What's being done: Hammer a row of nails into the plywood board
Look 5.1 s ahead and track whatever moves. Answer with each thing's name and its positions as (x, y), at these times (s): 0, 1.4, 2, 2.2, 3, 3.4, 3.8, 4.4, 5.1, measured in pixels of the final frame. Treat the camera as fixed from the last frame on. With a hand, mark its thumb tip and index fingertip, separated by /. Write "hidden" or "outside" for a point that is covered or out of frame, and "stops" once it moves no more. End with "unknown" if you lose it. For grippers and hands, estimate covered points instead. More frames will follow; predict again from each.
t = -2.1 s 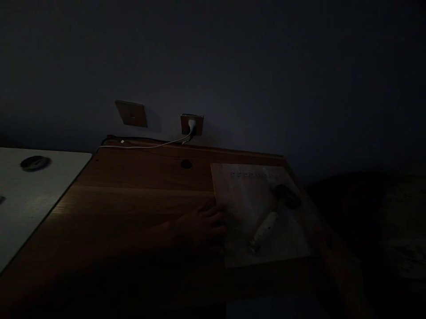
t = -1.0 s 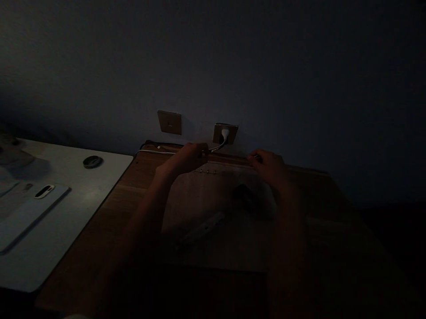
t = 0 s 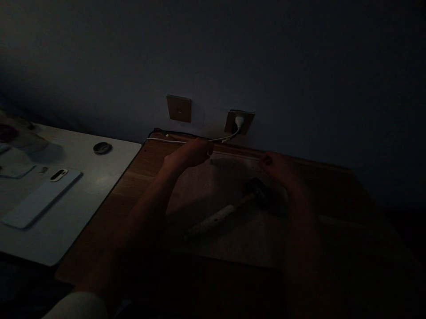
left hand: (204, 155)/(210, 155) (213, 157)/(214, 158) (215, 161)/(217, 160) (215, 135)/(215, 129) (235, 140)/(232, 155) (229, 145)/(225, 152) (215, 164)/(217, 164) (216, 162)/(214, 164) (219, 142)/(219, 147)
right hand: (259, 164)/(257, 165) (253, 165)/(249, 165) (246, 166)/(239, 165) (246, 167)/(239, 167) (233, 150)/(226, 147) (229, 152)/(222, 150) (235, 163)/(231, 165) (231, 161)/(224, 162) (232, 159)/(224, 156)

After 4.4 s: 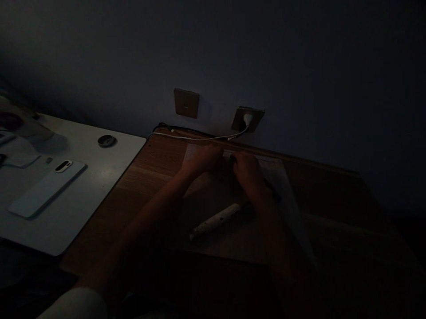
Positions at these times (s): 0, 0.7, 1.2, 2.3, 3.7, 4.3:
plywood board: (233, 201) (233, 201) (233, 201) (233, 201) (202, 199) (160, 196)
black-headed hammer with white handle: (239, 206) (239, 206) (239, 206) (239, 206) (198, 203) (146, 195)
bunch of small metal nails: hidden hidden hidden hidden (199, 176) (154, 166)
left hand: (222, 159)/(220, 162) (226, 139)/(226, 145) (239, 155)/(234, 160) (234, 176)/(236, 178) (147, 187)/(146, 190) unknown
right hand: (237, 159)/(229, 160) (238, 157)/(230, 154) (244, 144)/(239, 139) (251, 143)/(248, 140) (264, 219)/(262, 213) (214, 212)/(215, 206)

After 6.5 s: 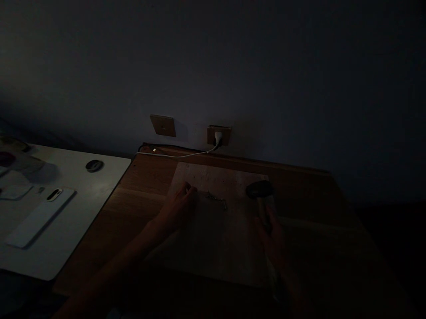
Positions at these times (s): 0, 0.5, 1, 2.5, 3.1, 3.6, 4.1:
black-headed hammer with white handle: (266, 230) (267, 230) (267, 229) (273, 226) (270, 221) stops
left hand: (193, 203)/(197, 199) (196, 202)/(197, 202) (209, 192)/(210, 191) (249, 187)/(254, 187) (250, 188)/(256, 179) stops
right hand: (255, 215)/(260, 205) (259, 214)/(262, 206) (257, 215)/(260, 208) (265, 209)/(263, 209) (261, 201)/(263, 206) (259, 203)/(260, 206) (260, 205)/(261, 209)

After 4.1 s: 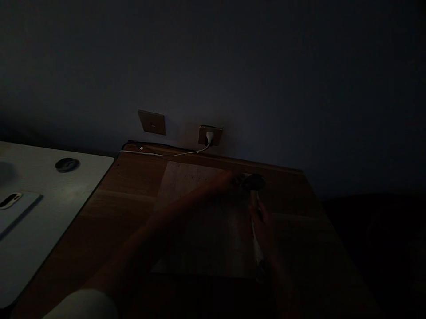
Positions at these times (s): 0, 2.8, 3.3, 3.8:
black-headed hammer with white handle: (256, 219) (251, 224) (253, 232) (253, 233)
left hand: (237, 189)/(242, 178) (224, 194)/(227, 187) (224, 199)/(226, 200) (218, 183)/(222, 183)
right hand: (248, 203)/(248, 206) (243, 208)/(244, 214) (246, 217)/(244, 215) (247, 218)/(244, 215)

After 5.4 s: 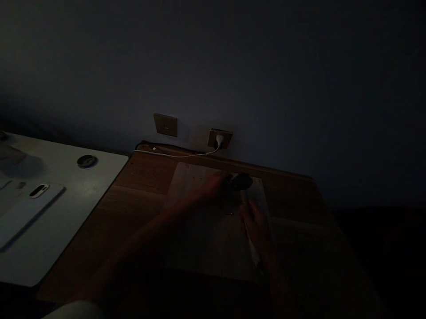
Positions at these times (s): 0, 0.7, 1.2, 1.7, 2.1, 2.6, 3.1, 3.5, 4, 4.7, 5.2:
black-headed hammer with white handle: (248, 218) (252, 229) (256, 237) (256, 237) (245, 217) (243, 213) (240, 211) (241, 211) (239, 212) (237, 214) (249, 232)
left hand: (227, 187)/(232, 179) (230, 208)/(236, 210) (218, 180)/(224, 180) (219, 183)/(226, 183) (219, 182)/(223, 182) (218, 183)/(224, 180) (219, 182)/(224, 177) (220, 183)/(224, 178) (219, 182)/(224, 178) (219, 183)/(224, 177) (218, 201)/(225, 203)

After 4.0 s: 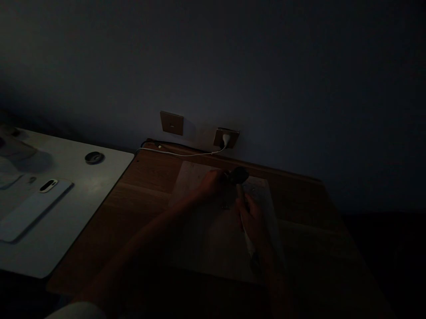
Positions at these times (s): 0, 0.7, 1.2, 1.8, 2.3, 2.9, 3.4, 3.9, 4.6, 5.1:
black-headed hammer with white handle: (245, 213) (243, 215) (254, 234) (253, 234) (253, 234) (252, 233) (241, 212) (237, 212) (255, 232) (255, 232)
left hand: (224, 182)/(229, 177) (224, 183)/(229, 177) (223, 201)/(230, 203) (222, 202)/(224, 205) (214, 180)/(220, 179) (217, 181)/(220, 180) (215, 180)/(222, 173) (214, 181)/(221, 171) (228, 204)/(234, 206) (211, 177)/(217, 178)
right hand: (235, 197)/(236, 202) (234, 198)/(234, 201) (244, 218)/(243, 215) (244, 218)/(243, 215) (244, 218)/(243, 214) (243, 217)/(242, 214) (231, 196)/(230, 199) (225, 195)/(225, 197) (245, 217)/(244, 214) (245, 216)/(243, 215)

